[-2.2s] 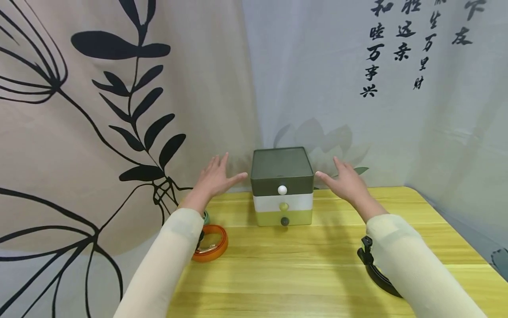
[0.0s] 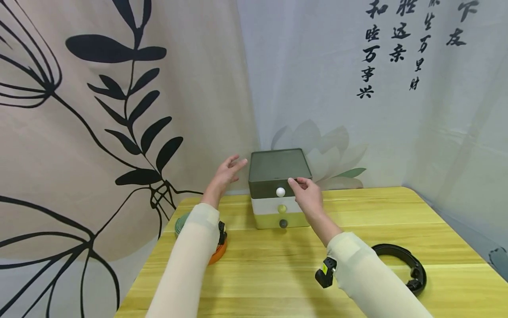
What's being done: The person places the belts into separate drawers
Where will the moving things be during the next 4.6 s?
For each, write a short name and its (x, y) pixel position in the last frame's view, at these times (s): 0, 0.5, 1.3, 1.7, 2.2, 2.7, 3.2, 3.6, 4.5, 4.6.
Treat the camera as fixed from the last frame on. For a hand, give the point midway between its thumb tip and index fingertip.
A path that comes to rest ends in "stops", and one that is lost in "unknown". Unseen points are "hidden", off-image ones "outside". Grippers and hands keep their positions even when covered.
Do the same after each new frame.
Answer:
left hand: (239, 158) (247, 166) (248, 171) unknown
right hand: (288, 179) (283, 187) (279, 192) (277, 192) (276, 191) (275, 192) (275, 193) (275, 196) (276, 203) (276, 203)

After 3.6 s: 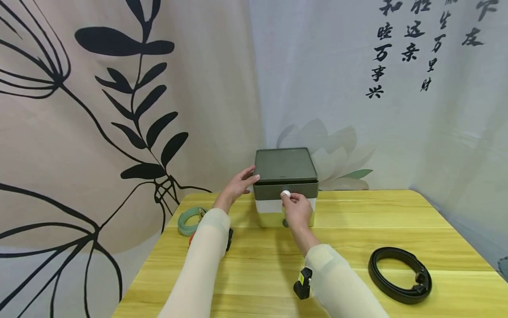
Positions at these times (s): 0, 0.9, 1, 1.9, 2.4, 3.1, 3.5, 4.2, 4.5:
dark green drawer with white knob: (286, 190) (286, 196) (286, 196) (287, 199) (287, 199) (288, 201) stops
right hand: (280, 195) (280, 202) (280, 203) (281, 207) (282, 210) (282, 213) (282, 214) (282, 217) (281, 219)

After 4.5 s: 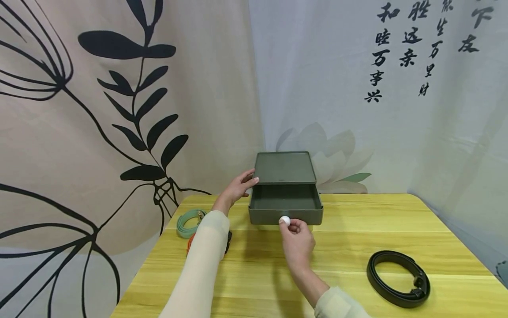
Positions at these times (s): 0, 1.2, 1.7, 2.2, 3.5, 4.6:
right hand: (280, 221) (282, 221) (282, 221) (285, 221) (360, 227) (403, 270)

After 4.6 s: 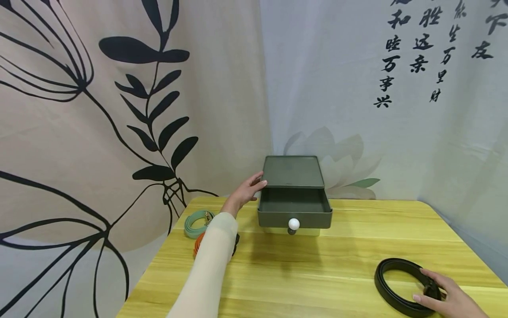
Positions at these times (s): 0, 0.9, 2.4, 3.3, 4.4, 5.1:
coiled black belt: (407, 287) (408, 288) (389, 246) (337, 198) (294, 202) (290, 200)
right hand: (412, 278) (414, 288) (397, 256) (346, 206) (300, 202) (297, 193)

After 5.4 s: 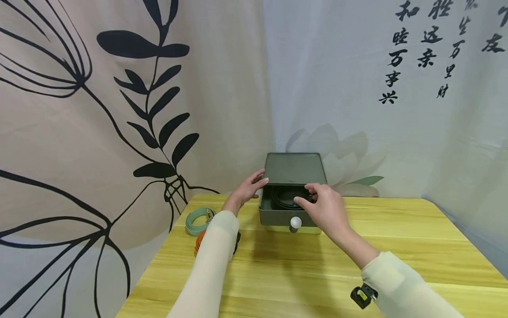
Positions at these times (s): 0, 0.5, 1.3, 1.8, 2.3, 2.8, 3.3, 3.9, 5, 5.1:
dark green drawer with white knob: (295, 213) (295, 213) (297, 206) (294, 190) stops
white drawer with yellow knob: hidden hidden hidden (291, 208) (291, 208) (291, 208) (295, 206) (296, 220) (305, 237) (305, 237)
coiled orange belt: (200, 241) (200, 241) (200, 241) (200, 241) (200, 241) (200, 241) (200, 241) (200, 241) (218, 243) (218, 243)
left hand: (262, 174) (262, 174) (262, 174) (262, 173) (262, 174) (260, 203) (288, 213) (291, 232) (207, 248) (207, 249)
right hand: (295, 194) (292, 215) (289, 213) (287, 196) (299, 185) unknown

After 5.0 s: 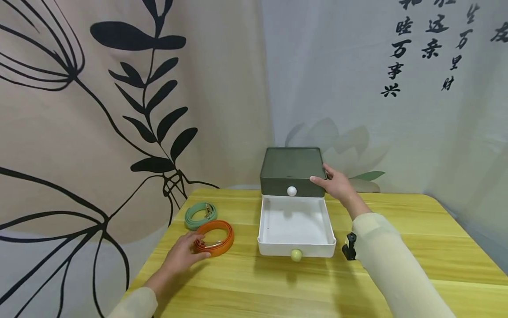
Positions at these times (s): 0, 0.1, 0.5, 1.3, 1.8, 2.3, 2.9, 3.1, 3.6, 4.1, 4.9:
white drawer with yellow knob: (295, 231) (295, 231) (295, 231) (295, 231) (295, 231) (295, 231) (296, 245) (294, 237) (292, 205) stops
yellow-green drawer with dark knob: (291, 220) (291, 220) (291, 220) (291, 220) (291, 220) (291, 220) (291, 220) (291, 220) (291, 220) (295, 217) (291, 232)
coiled orange belt: (214, 238) (214, 238) (213, 238) (250, 215) (291, 220) (293, 221) (293, 221) (293, 221) hidden hidden hidden
left hand: (204, 243) (204, 244) (205, 248) (235, 228) (277, 229) (274, 225) (293, 257) (292, 246) (288, 210) (288, 218) (287, 244)

